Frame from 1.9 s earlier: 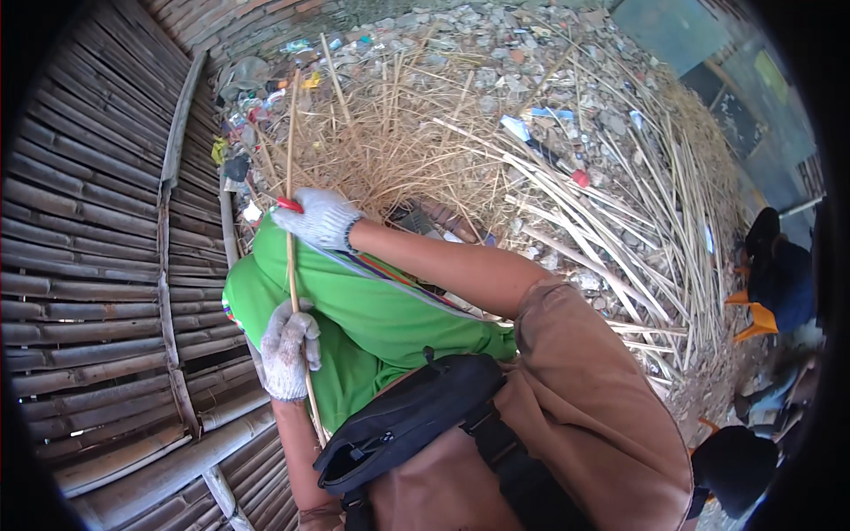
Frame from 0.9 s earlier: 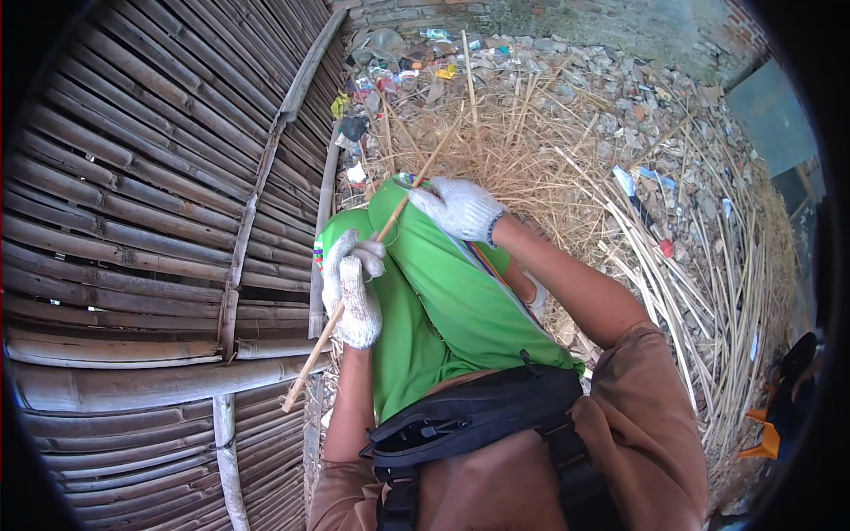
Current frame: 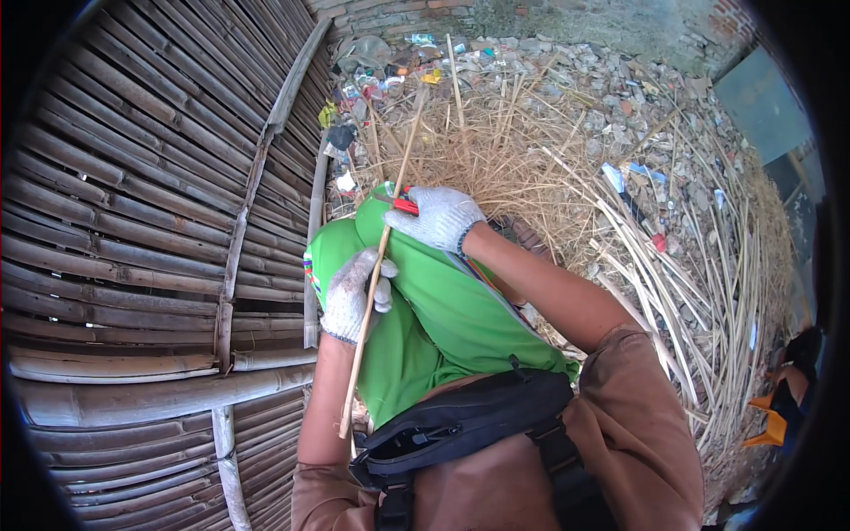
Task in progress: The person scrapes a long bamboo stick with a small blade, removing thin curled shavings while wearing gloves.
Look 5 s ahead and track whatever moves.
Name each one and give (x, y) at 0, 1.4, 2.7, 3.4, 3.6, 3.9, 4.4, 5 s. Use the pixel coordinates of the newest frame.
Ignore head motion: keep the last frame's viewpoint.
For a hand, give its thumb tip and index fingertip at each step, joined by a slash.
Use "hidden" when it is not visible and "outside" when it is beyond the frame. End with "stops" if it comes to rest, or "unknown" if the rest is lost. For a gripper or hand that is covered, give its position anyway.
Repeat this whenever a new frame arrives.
long bamboo stick: (381, 252) (376, 253) (349, 343) (359, 336) (361, 329) (367, 315) (372, 319) (376, 306)
small red-handled knife: (404, 206) (403, 210) (400, 202) (408, 194) (408, 202) (411, 186) (415, 177) (419, 167)
left hand: (366, 255)/(383, 252) (377, 248)/(387, 254) (334, 395)/(350, 397) (346, 390)/(363, 390) (348, 374)/(368, 375) (351, 366)/(371, 368) (354, 376)/(373, 379) (357, 349)/(380, 348)
right hand: (386, 219)/(413, 208) (397, 215)/(424, 218) (391, 209)/(415, 214) (400, 200)/(420, 203) (401, 210)/(423, 209) (402, 194)/(424, 196) (425, 163)/(445, 173) (413, 177)/(431, 181)

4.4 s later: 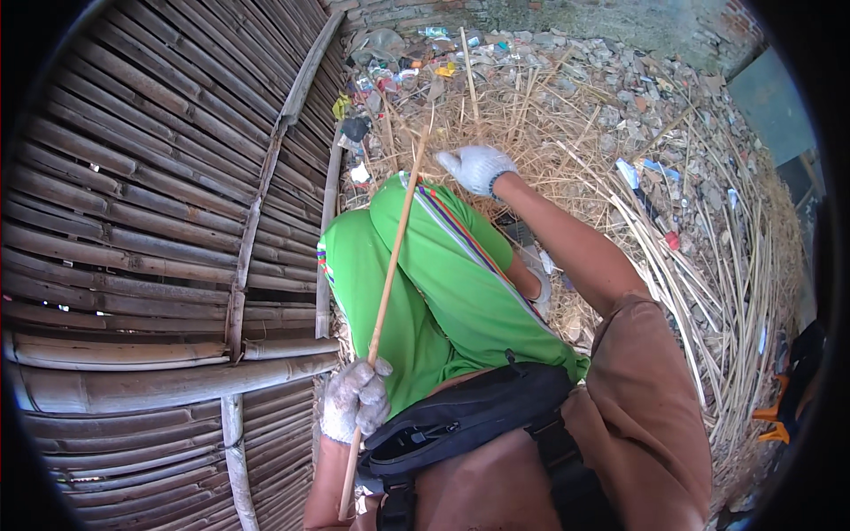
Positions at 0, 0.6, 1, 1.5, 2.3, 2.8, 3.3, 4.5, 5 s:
long bamboo stick: (382, 308) (387, 295) (382, 292) (395, 238) (385, 265) (367, 341) (361, 341) (367, 304) (366, 333)
small red-handled knife: (428, 167) (432, 157) (427, 172) (420, 194) (418, 198) (416, 195) (416, 188) (417, 191) (420, 182)
left hand: (363, 365)/(383, 368) (367, 338)/(390, 337) (361, 336)/(383, 339) (390, 238)/(405, 248) (377, 290)/(392, 303) (355, 384)/(371, 391) (349, 391)/(364, 399) (361, 322)/(373, 335) (355, 383)/(367, 393)
right hand: (438, 153)/(458, 163) (426, 167)/(445, 172) (465, 135)/(481, 149) (417, 201)/(437, 199) (408, 203)/(438, 207) (408, 200)/(433, 205) (407, 197)/(433, 204) (405, 198)/(433, 204) (408, 191)/(430, 197)

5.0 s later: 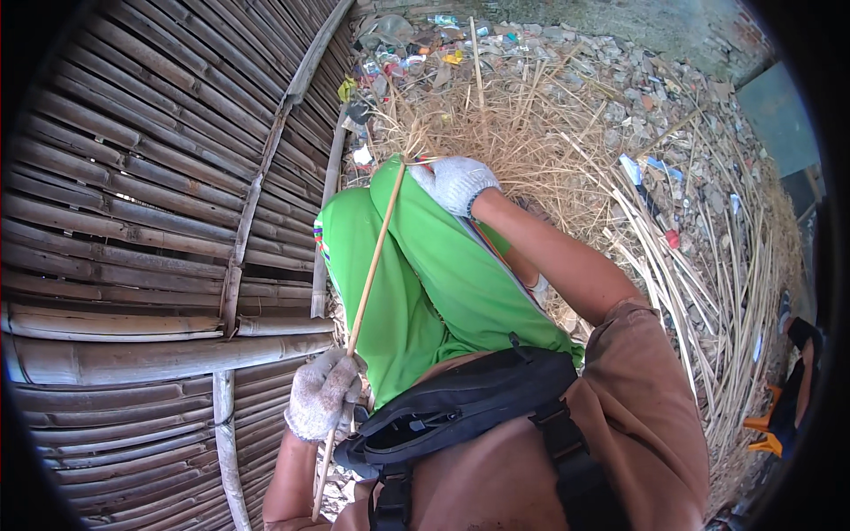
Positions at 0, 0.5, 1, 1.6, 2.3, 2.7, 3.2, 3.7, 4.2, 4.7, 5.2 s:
long bamboo stick: (361, 309) (383, 214) (367, 258) (351, 328) (385, 210) (353, 284) (351, 305) (390, 194) (357, 273) (349, 320) (372, 245)
left hand: (348, 360)/(359, 370) (391, 199)/(396, 215) (366, 270)/(371, 286) (341, 369)/(350, 380) (387, 220)/(386, 236) (348, 309)/(353, 321) (342, 345)/(350, 353) (399, 191)/(397, 207) (353, 296)/(353, 308) (336, 376)/(337, 370) (376, 232)/(389, 240)

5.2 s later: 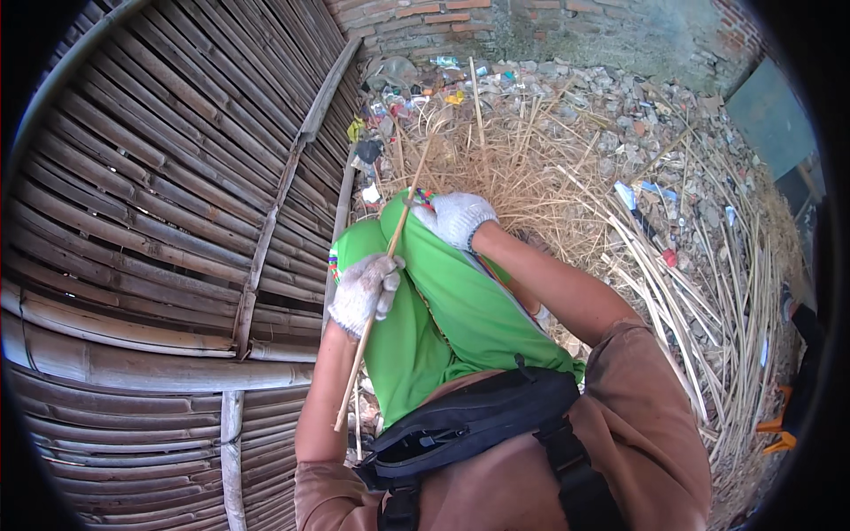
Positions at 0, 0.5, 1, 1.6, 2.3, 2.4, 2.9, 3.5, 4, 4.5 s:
long bamboo stick: (384, 272) (379, 286) (356, 345) (390, 254) (365, 305) (356, 328) (387, 258) (376, 286) (359, 345) (394, 233)
left hand: (388, 260)/(400, 268) (379, 289)/(389, 300) (340, 392)/(350, 397) (382, 264)/(398, 266) (341, 350)/(361, 354) (333, 378)/(351, 381) (386, 277)/(393, 285) (371, 308)/(366, 327) (338, 408)/(351, 395) (400, 233)/(403, 243)

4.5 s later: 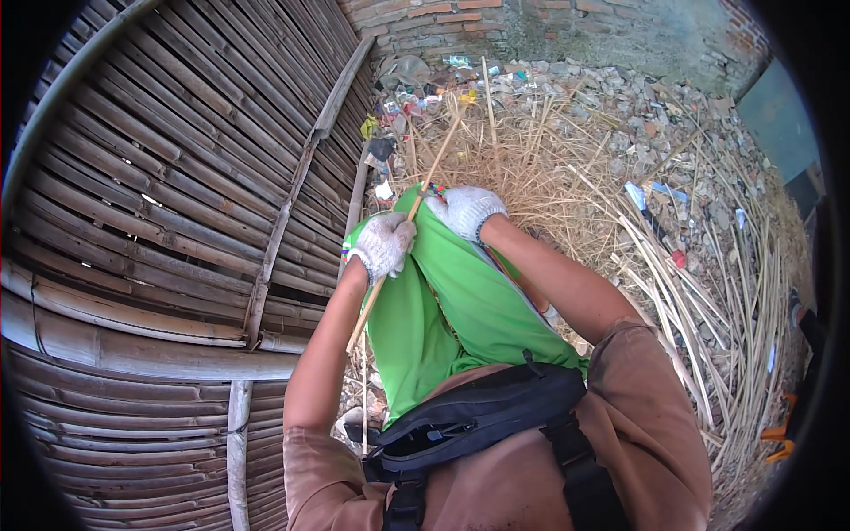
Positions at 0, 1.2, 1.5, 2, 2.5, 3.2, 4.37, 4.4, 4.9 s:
long bamboo stick: (405, 228) (389, 263) (407, 232) (366, 308) (375, 319) (392, 269) (402, 241) (402, 243) (368, 312)
left hand: (411, 228)/(414, 238) (386, 281)/(382, 275) (404, 241)/(396, 239) (346, 362)/(343, 353) (362, 343)/(379, 339) (398, 266)/(401, 266) (407, 242)/(397, 248) (405, 247)/(396, 252) (348, 369)/(346, 362)

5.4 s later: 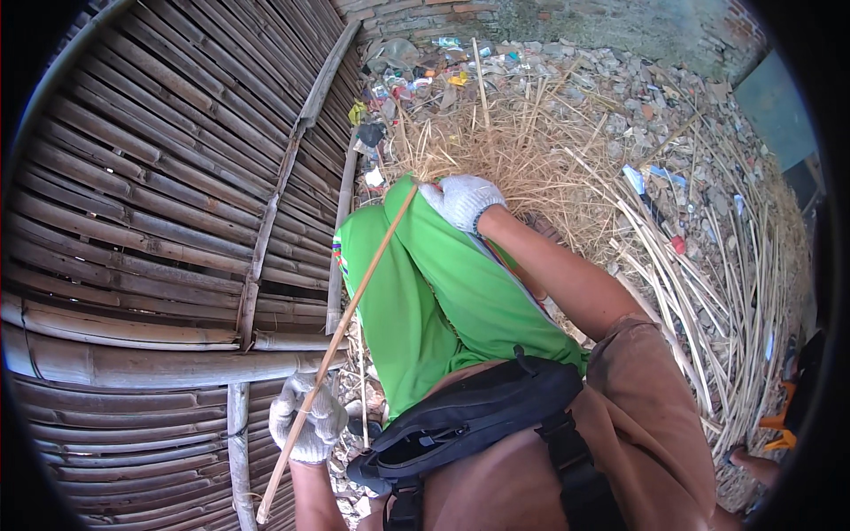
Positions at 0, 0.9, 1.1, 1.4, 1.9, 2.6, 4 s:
long bamboo stick: (336, 342) (375, 310) (399, 237) (404, 228) (368, 318) (391, 232) (392, 230)
left hand: (275, 393)/(302, 377) (362, 333)/(385, 342) (396, 231)/(414, 240) (402, 225)/(416, 236) (346, 365)/(364, 377) (395, 228)/(407, 239) (402, 228)/(402, 244)

